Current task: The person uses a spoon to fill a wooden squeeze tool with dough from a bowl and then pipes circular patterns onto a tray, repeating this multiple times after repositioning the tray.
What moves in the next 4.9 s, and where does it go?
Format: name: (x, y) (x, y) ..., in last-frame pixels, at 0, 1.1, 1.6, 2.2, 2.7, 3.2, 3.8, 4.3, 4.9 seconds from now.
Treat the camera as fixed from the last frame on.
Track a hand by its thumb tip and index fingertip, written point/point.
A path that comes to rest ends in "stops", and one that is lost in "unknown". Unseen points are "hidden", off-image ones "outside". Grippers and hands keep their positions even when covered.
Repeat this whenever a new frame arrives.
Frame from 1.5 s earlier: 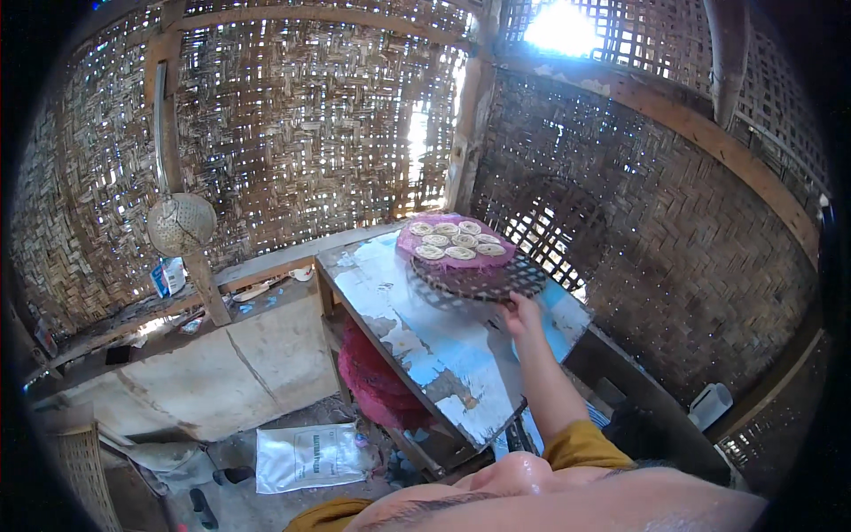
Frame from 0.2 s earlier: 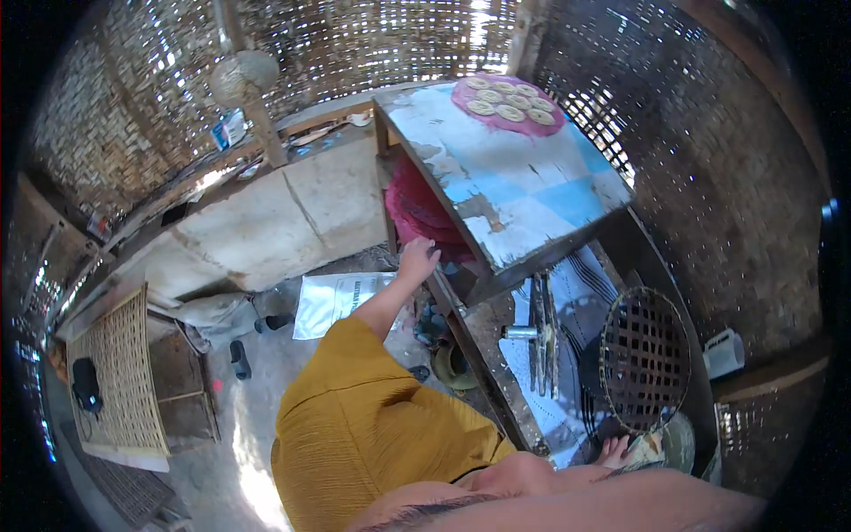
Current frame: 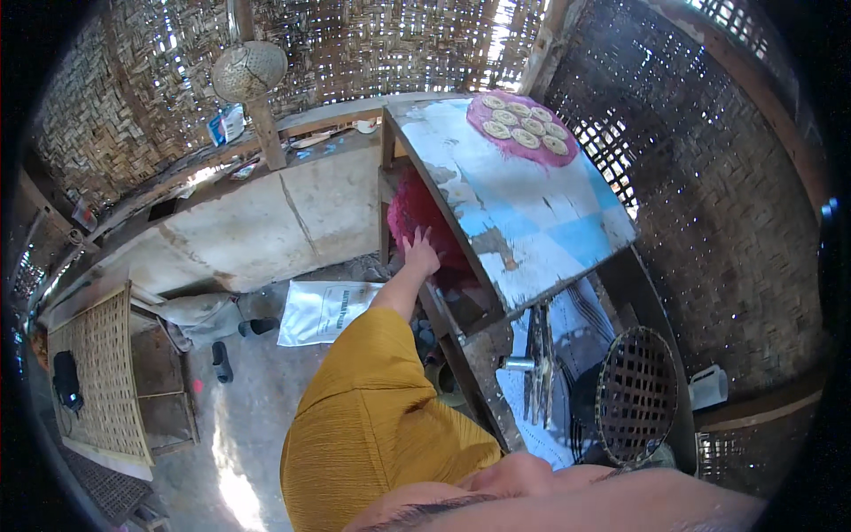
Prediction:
round woven bamboo tray: (636, 395) (634, 414) stops
round red mesh mat: (423, 219) (474, 200) (668, 296) (649, 406) (636, 412) (635, 407) (648, 398) (633, 405) (633, 405)
wooden press half with metal barrel: (531, 364) (531, 364) (531, 364) (531, 364) (538, 371) (517, 362) (545, 352) (585, 339) (665, 438)
wooden press half with plunger: (547, 364) (547, 364) (547, 364) (547, 364) (547, 374) (527, 365) (548, 353) (584, 343) (672, 448)
left hand: (442, 254)/(433, 245) (476, 160)/(490, 160) (697, 225)/(723, 211) (618, 401)/(636, 402) (530, 366)/(528, 349) (507, 366)/(506, 349) (543, 362)/(546, 349) (586, 350)/(591, 328) (710, 339)/(719, 372)
right hand: (607, 483)/(616, 480) (526, 287)/(566, 259) (733, 359)/(739, 358) (643, 474)/(647, 466) (634, 478)/(638, 472) (630, 476)/(638, 463) (622, 472)/(635, 463) (622, 480)/(639, 466) (659, 493)/(627, 482)

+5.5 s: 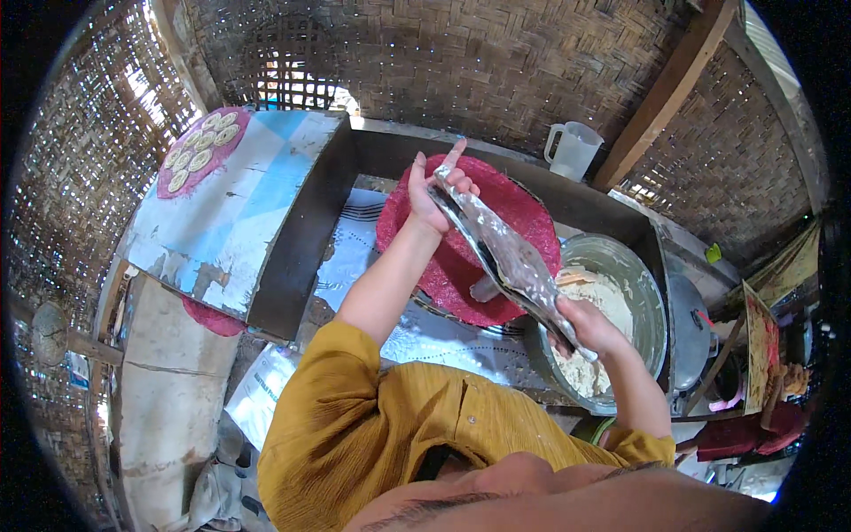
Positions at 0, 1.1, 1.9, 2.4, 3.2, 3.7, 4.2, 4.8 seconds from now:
wooden press half with metal barrel: (499, 266) (505, 272) (517, 251) (556, 251) (358, 275) (338, 288) stops
wooden press half with plunger: (515, 261) (529, 272) (539, 259) (572, 254) (351, 270) (331, 285) stops
left hand: (421, 153)/(466, 144) (424, 138)/(473, 130) (510, 245)/(519, 254) (465, 293)/(468, 263) (372, 252)/(368, 228) (355, 270)/(344, 242) (356, 266)/(345, 240) (336, 255)/(343, 244)
right hand: (562, 297)/(553, 331) (577, 335)/(566, 337) (575, 321)/(565, 324) (597, 311)/(581, 317) (513, 304)/(510, 295) (513, 300)/(511, 294) (512, 305)/(509, 296) (509, 294)/(508, 289)

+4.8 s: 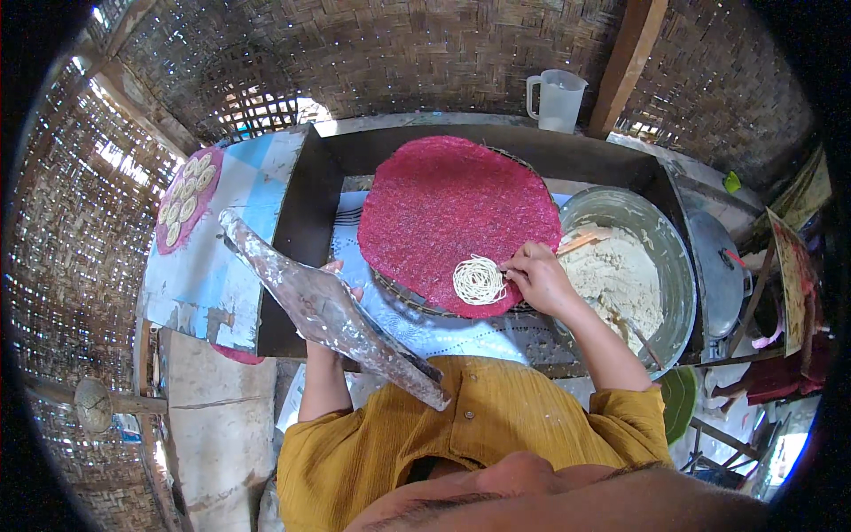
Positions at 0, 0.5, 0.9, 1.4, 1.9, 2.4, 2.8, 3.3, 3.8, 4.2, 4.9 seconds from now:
wooden press half with metal barrel: (330, 310) (332, 312) (333, 311) (337, 302) (592, 265) (574, 265) (554, 188) (484, 218) (489, 237) (533, 250) (585, 256)
wooden press half with plunger: (323, 309) (327, 309) (329, 308) (336, 297) (633, 263) (713, 344) (666, 246) (563, 288) (542, 296) (544, 306) (581, 310)
long spoon with brown handle: (637, 336) (637, 336) (637, 336) hidden hidden hidden (646, 329) (670, 323) (636, 310) (658, 309) (681, 298)
left hand: (321, 275)/(328, 261) (333, 281)/(335, 264) (357, 291)/(338, 269) (359, 288)/(351, 266) (564, 280)/(564, 271) (573, 277)/(572, 258) (603, 215)/(601, 180) (518, 235)/(520, 210) (516, 273)/(528, 233) (543, 258)/(545, 240) (589, 263)/(580, 244)
right hand: (511, 274)/(509, 268) (516, 288)/(517, 282) (514, 277)/(515, 270) (608, 307)/(606, 290) (616, 271)/(649, 224) (749, 335)/(774, 318) (637, 310)/(655, 290) (670, 317)/(669, 315) (642, 323)/(641, 317) (671, 329)/(668, 322) (657, 288)/(655, 271)

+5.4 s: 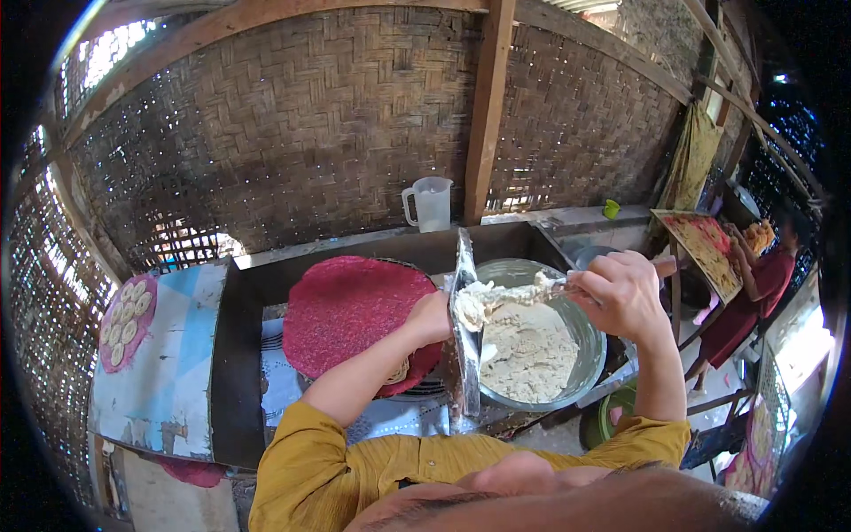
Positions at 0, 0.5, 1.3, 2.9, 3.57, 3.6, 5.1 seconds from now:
wooden press half with metal barrel: (465, 315) (436, 304) (459, 312) (448, 297) (450, 287) (453, 288) (367, 265)
wooden press half with plunger: (471, 360) (452, 362) (472, 356) (470, 357) (465, 358) (467, 359) (455, 284)
long spoon with brown handle: (545, 289) (549, 282) (540, 297) (505, 321) (514, 291) (516, 293) (501, 337)
left hand: (473, 318)/(460, 309) (454, 305)/(451, 299) (463, 312)/(455, 306) (457, 294)/(458, 288) (462, 291)/(466, 283) (463, 290)/(468, 283) (398, 272)/(401, 251)
right hand: (581, 290)/(588, 286) (573, 297)/(580, 293) (571, 303)/(579, 295) (518, 334)/(526, 325) (530, 323)/(534, 316) (530, 320)/(534, 314) (514, 360)/(517, 354)

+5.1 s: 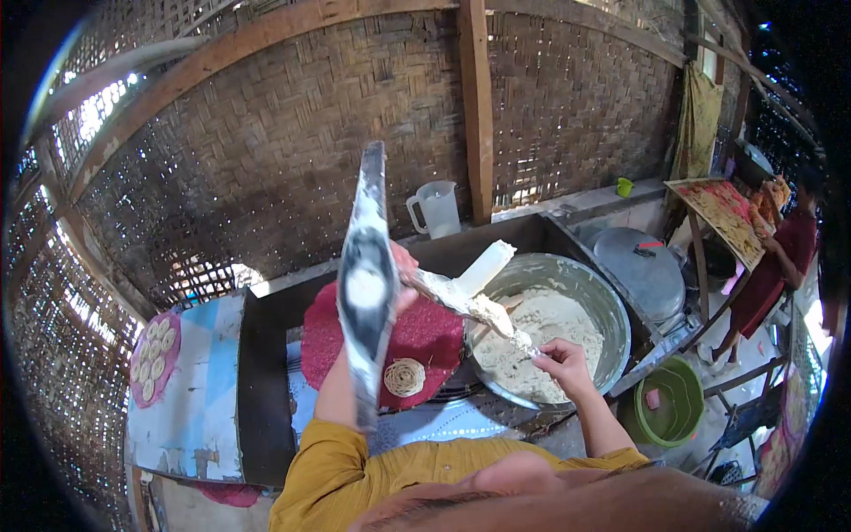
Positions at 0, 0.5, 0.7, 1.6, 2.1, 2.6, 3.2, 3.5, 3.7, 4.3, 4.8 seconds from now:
wooden press half with metal barrel: (366, 286) (373, 303) (267, 299) (331, 358) (356, 364) (319, 385) (351, 352) (332, 344) (321, 355) (322, 363) (364, 352)
wooden press half with plunger: (456, 294) (432, 278) (388, 295) (382, 319) (347, 346) (349, 340) (362, 325) (341, 322) (337, 335) (341, 350) (386, 339)
long spoon with brown handle: (517, 339) (535, 308) (564, 331) (421, 400) stops
left hand: (397, 290)/(399, 267) (399, 315)/(401, 268) (316, 294)/(308, 271) (357, 385)/(349, 349) (390, 403)/(380, 372) (222, 352)/(236, 246) (261, 288)/(279, 283) (237, 291)/(254, 288) (226, 297)/(243, 297) (222, 308)/(239, 317) (372, 324)/(394, 334)
right hand: (534, 361)/(537, 354) (554, 337)/(558, 330) (576, 340)/(587, 331) (392, 395)/(389, 311) (386, 431)/(358, 361) (459, 386)/(417, 383) (414, 343)/(414, 358) (406, 347)/(415, 350) (405, 363)/(413, 361) (423, 385)/(419, 365) (436, 377)/(429, 352)

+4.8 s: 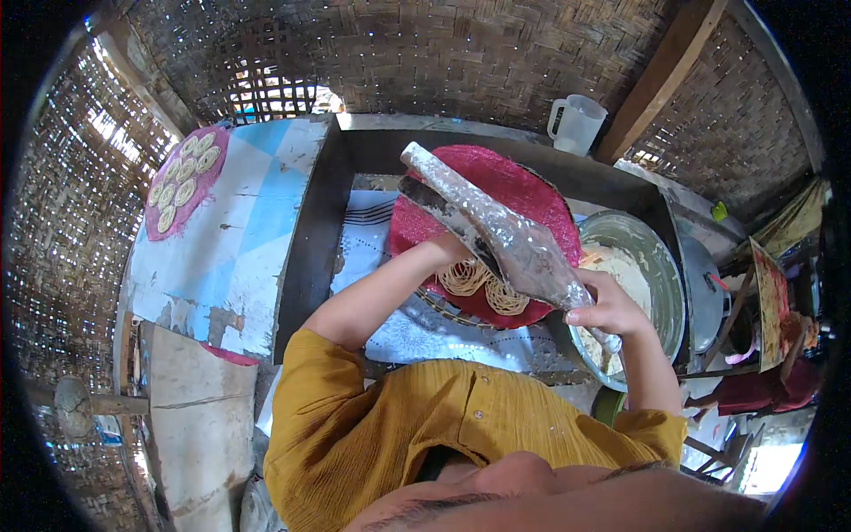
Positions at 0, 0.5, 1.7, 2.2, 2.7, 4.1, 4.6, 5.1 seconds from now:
wooden press half with metal barrel: (488, 253) (511, 216) (415, 199) (407, 203) (441, 217) (485, 211) (483, 207) (480, 198)
wooden press half with plunger: (521, 250) (540, 220) (439, 190) (431, 191) (462, 206) (499, 194) stops
left hand: (487, 215)/(500, 233) (472, 241)/(476, 229) (281, 122)/(320, 84) (258, 124)/(298, 83) (424, 155)/(449, 168) (389, 101)/(420, 86) (390, 99)/(396, 72) (373, 97)/(378, 66)
right hand: (568, 322)/(554, 283) (575, 294)/(560, 260) (501, 232)/(498, 232) (496, 237)/(485, 212) (520, 256)/(512, 238) (541, 225)/(535, 246) (550, 235)/(548, 244) (549, 237)/(541, 217)

